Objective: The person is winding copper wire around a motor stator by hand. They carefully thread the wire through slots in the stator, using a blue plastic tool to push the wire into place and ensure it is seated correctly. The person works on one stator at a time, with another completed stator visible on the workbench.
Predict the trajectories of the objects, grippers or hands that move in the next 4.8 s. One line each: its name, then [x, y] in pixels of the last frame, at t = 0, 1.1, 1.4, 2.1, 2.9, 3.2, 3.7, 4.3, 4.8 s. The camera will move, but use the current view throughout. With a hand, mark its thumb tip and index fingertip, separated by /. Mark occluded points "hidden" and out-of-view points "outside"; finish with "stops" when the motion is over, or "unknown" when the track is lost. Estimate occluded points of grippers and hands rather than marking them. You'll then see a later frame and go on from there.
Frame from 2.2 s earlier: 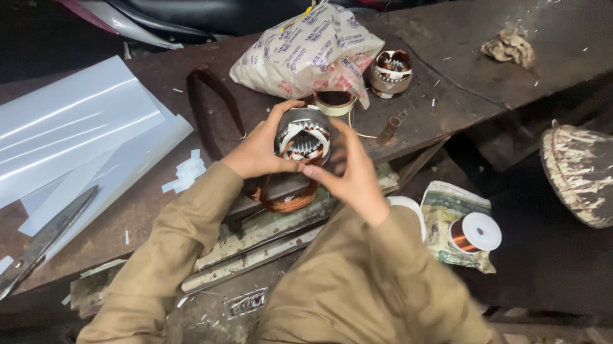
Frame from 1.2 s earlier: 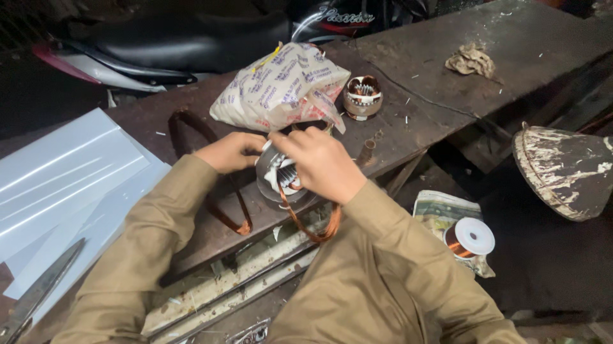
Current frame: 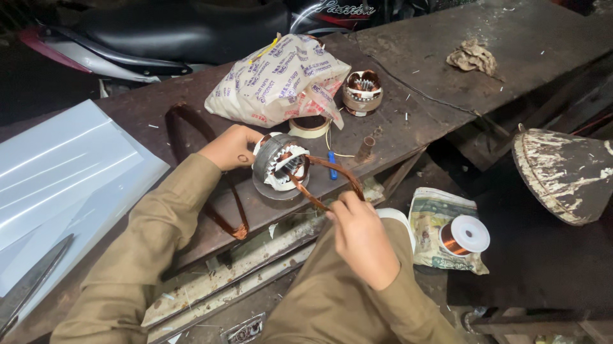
bright copper wire coil: [328, 183] [332, 184] [335, 181] [338, 179] [346, 180] [347, 179] [344, 182] [329, 181] [329, 181]
left hand: [255, 159]/[275, 148] [254, 164]/[272, 157] [255, 164]/[272, 152] [258, 168]/[271, 155] [258, 165]/[273, 155] [262, 159]/[271, 147] [251, 162]/[270, 157] [187, 258]/[148, 226] [179, 264]/[160, 261]
right hand: [330, 216]/[332, 211] [291, 183]/[293, 175] [295, 190]/[293, 177] [301, 185]/[299, 178] [306, 187]/[300, 178] [305, 195]/[296, 176] [302, 202]/[295, 178] [300, 320]/[300, 316] [321, 298]/[313, 290]

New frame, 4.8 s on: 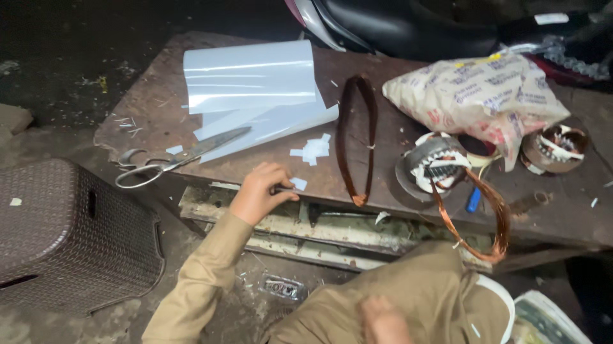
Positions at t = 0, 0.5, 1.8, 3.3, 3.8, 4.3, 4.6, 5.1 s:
small white insulation paper piece: [299, 183] [301, 188] [370, 282] stops
left hand: [296, 198]/[286, 186] [296, 194]/[291, 190] [361, 280]/[369, 278] [361, 289]/[366, 276] [361, 283]/[366, 279] stops
right hand: [364, 316]/[362, 303] [363, 295]/[372, 291] [389, 276]/[377, 273] [364, 292]/[363, 287] [367, 290]/[366, 287] [367, 287]/[366, 284] stops

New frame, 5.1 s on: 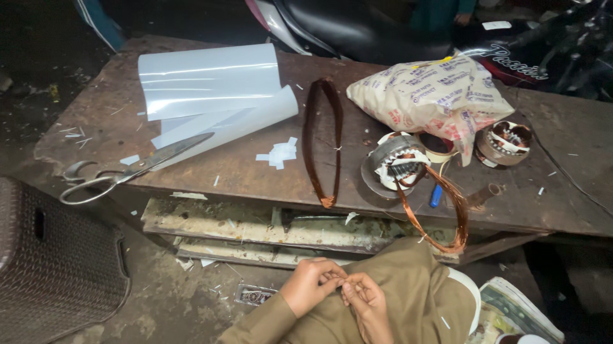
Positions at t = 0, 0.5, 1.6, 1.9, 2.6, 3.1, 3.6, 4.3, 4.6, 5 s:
bright copper wire coil: [434, 210] [434, 210] [434, 210] [434, 210] [438, 188] [446, 205] [447, 204] [428, 198] [433, 199] [430, 212]
left hand: [338, 281]/[342, 275] [341, 283]/[343, 276] [341, 280]/[338, 276] [344, 279]/[342, 274] [366, 142]/[372, 131] [367, 160]/[391, 152] [371, 162]/[392, 152] [372, 161]/[394, 152] [369, 160]/[394, 153] [386, 149]/[399, 135]
right hand: [346, 286]/[345, 282] [350, 286]/[349, 281] [355, 280]/[353, 274] [356, 281]/[352, 276] [403, 189]/[406, 186] [394, 184]/[398, 184] [395, 178]/[400, 178] [398, 179]/[404, 165] [397, 178]/[406, 168] [396, 202]/[402, 196]

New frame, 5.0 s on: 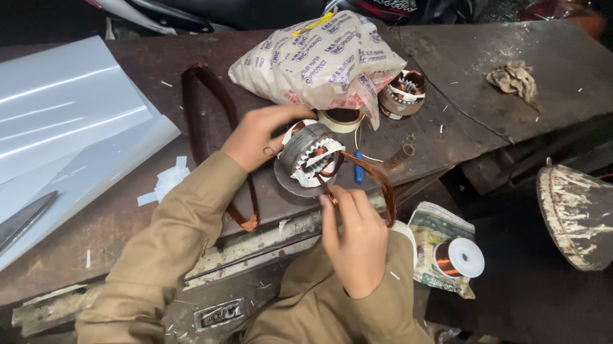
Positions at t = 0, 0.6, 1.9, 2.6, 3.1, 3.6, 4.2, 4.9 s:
grey motor stator with white slot insulation: [311, 153] [310, 152] [311, 167] [321, 169] [316, 163] [323, 163] [322, 160] [326, 159]
bright copper wire coil: [361, 189] [361, 191] [339, 209] [333, 217] [323, 218] [316, 229] [311, 222] [300, 226]
left hand: [296, 134]/[304, 114] [293, 134]/[304, 121] [315, 95]/[308, 106] [309, 104]/[303, 128] [319, 96]/[323, 121] [309, 200]/[305, 123] [309, 190]/[305, 127] [314, 190]/[319, 129]
right hand: [327, 201]/[331, 194] [350, 228]/[349, 209] [334, 252]/[334, 245] [346, 280]/[339, 265] [341, 193]/[361, 123] [328, 191]/[328, 111] [330, 193]/[307, 129] [333, 195]/[330, 124]

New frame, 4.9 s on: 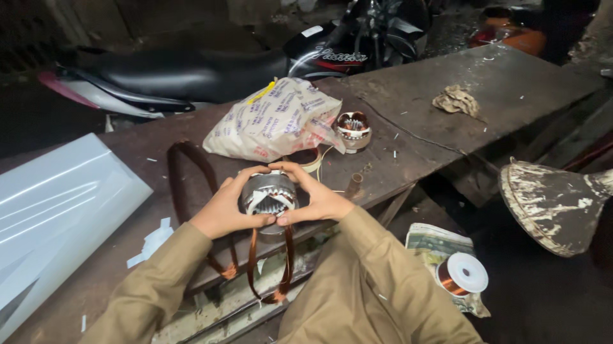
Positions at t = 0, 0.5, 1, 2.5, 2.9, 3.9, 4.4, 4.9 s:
bright copper wire coil: [271, 263] [261, 259] [259, 258] [281, 262] [285, 261] [289, 264] [271, 250] [275, 247]
left hand: [269, 225]/[267, 173] [260, 226]/[266, 171] [257, 224]/[262, 179] [261, 226]/[251, 182] stops
right hand: [283, 226]/[272, 168] [278, 223]/[274, 171] [274, 224]/[268, 176] [268, 313]/[279, 291] [295, 314]/[292, 285] [315, 322]/[299, 295] [291, 309]/[262, 296] [281, 317]/[273, 304]

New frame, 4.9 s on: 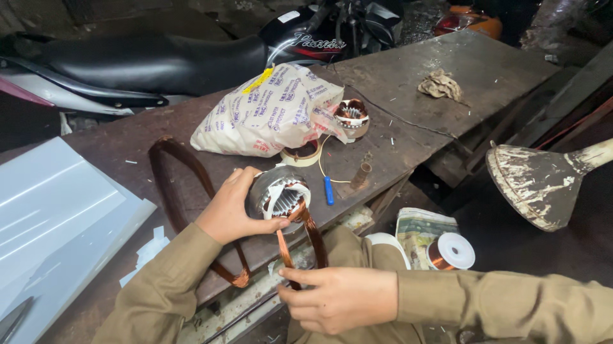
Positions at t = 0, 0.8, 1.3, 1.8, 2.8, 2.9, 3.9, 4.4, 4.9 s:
bright copper wire coil: [302, 247] [314, 224] [319, 214] [317, 226] [319, 214] [319, 212] [317, 238] [319, 232] [321, 220]
left hand: [283, 226]/[266, 180] [280, 224]/[267, 178] [264, 194]/[261, 188] [262, 193]/[259, 188] [260, 193]/[254, 189] [260, 192]/[254, 189] [221, 239]/[222, 233] [202, 240]/[196, 219] [316, 260]/[293, 221]
right hand: [318, 321]/[308, 308] [336, 210]/[334, 216] [340, 191]/[336, 199] [334, 245]/[338, 232] [348, 195]/[348, 203] [346, 186]/[343, 197] [341, 235]/[349, 250] [348, 219]/[350, 240] [349, 192]/[345, 204]

